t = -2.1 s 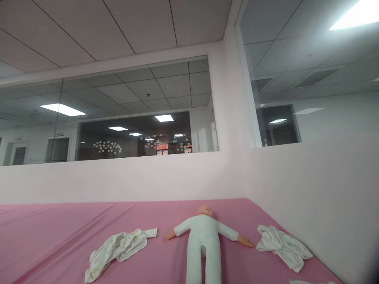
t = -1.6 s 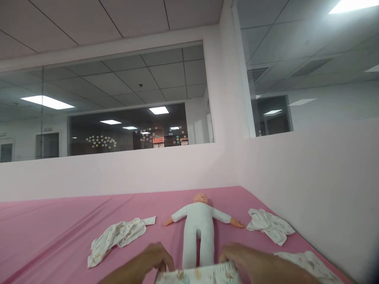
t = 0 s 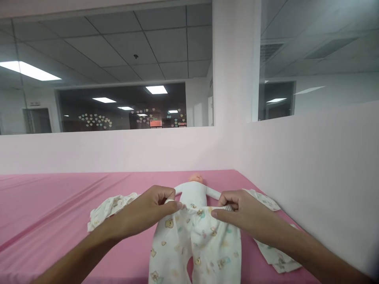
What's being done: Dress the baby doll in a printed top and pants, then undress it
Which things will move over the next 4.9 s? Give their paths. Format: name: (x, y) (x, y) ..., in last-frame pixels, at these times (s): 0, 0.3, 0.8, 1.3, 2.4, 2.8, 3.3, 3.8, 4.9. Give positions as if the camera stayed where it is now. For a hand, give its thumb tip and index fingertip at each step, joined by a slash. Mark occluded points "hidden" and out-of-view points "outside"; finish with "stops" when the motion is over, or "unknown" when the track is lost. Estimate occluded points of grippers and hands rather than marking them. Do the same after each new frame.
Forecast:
printed baby pants: (195, 243) (200, 241) (205, 256) (207, 266) (204, 248) (204, 248) (215, 263) (209, 276) (209, 266)
left hand: (183, 199)/(160, 206) (186, 199)/(171, 209) (202, 221)/(202, 229) (203, 258)/(207, 245) (184, 211)/(166, 214) (203, 206)/(192, 211) (189, 236)/(186, 245) (189, 243)/(192, 246) (206, 224)/(196, 230)
right hand: (212, 209)/(230, 217) (215, 200)/(221, 206) (215, 221)/(211, 221) (219, 261)/(217, 253) (227, 209)/(233, 212) (211, 210)/(214, 208) (230, 225)/(228, 232) (232, 262)/(217, 243) (211, 220)/(229, 230)

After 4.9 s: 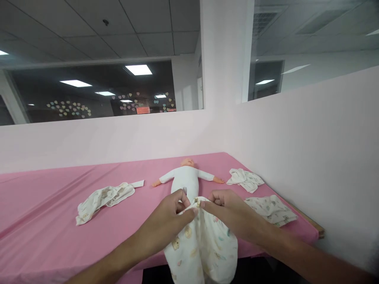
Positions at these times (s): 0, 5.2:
right hand: (203, 201)/(220, 209) (239, 174)/(241, 176)

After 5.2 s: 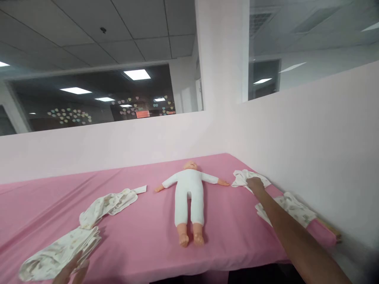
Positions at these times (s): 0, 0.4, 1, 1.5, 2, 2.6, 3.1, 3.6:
printed baby top: (249, 179) (244, 166) (214, 193) (180, 260) (171, 263) (182, 240) (174, 257) (158, 223)
right hand: (244, 175)/(246, 177) (238, 138)/(234, 142) (226, 116)/(233, 123) (207, 211)/(195, 190) (190, 244)/(193, 242) (205, 186)/(211, 192) (211, 220)/(228, 228) (179, 175)/(182, 181)

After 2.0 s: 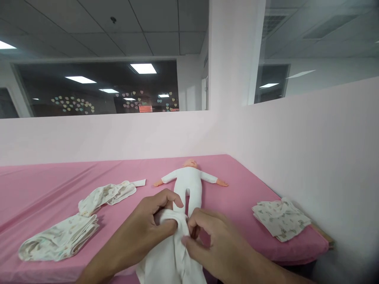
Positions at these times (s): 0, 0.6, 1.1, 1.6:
printed baby top: (172, 254) (183, 233) (173, 249) (158, 216)
left hand: (170, 220)/(175, 210) (159, 193)/(155, 195) unknown
right hand: (190, 238)/(193, 237) (209, 184)/(214, 190) (212, 217)/(228, 226) (182, 171)/(184, 178)

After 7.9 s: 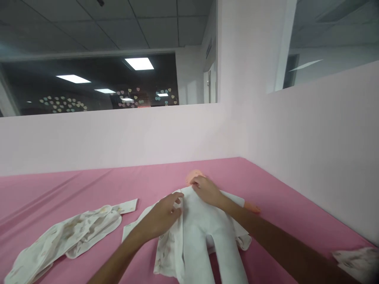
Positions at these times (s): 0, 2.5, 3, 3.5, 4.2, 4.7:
printed baby top: (172, 241) (225, 220) (210, 220) (198, 222) (201, 220) (203, 223)
baby doll: (204, 217) (196, 225) (202, 229) stops
left hand: (181, 207)/(185, 197) (231, 200)/(228, 198) (208, 209)/(208, 202) (171, 218)/(165, 217) (181, 213)/(177, 220) (205, 225)/(195, 206)
right hand: (198, 185)/(194, 189) (242, 182)/(241, 185) (225, 228)/(216, 205) (207, 208)/(204, 193) (208, 210)/(203, 202) (208, 202)/(206, 200)

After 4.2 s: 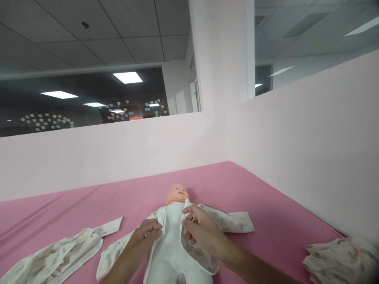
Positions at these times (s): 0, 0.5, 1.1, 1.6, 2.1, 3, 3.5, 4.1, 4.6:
printed baby top: (181, 233) (181, 236) (179, 238) (180, 239) (181, 239) (180, 242) stops
left hand: (160, 228)/(157, 236) (179, 237)/(174, 218) (169, 220)/(168, 230) (173, 213)/(176, 213) (179, 203)/(175, 201) (171, 203)/(172, 205) (175, 203)/(176, 203) (178, 207)/(180, 203) (177, 206)/(180, 204)
right hand: (185, 221)/(183, 212) (187, 212)/(187, 210) (186, 209)/(185, 211) (186, 205)/(185, 208) (185, 200)/(185, 204) (187, 198)/(187, 202) (185, 198)/(183, 201) (182, 198)/(182, 202) (183, 199)/(186, 207)

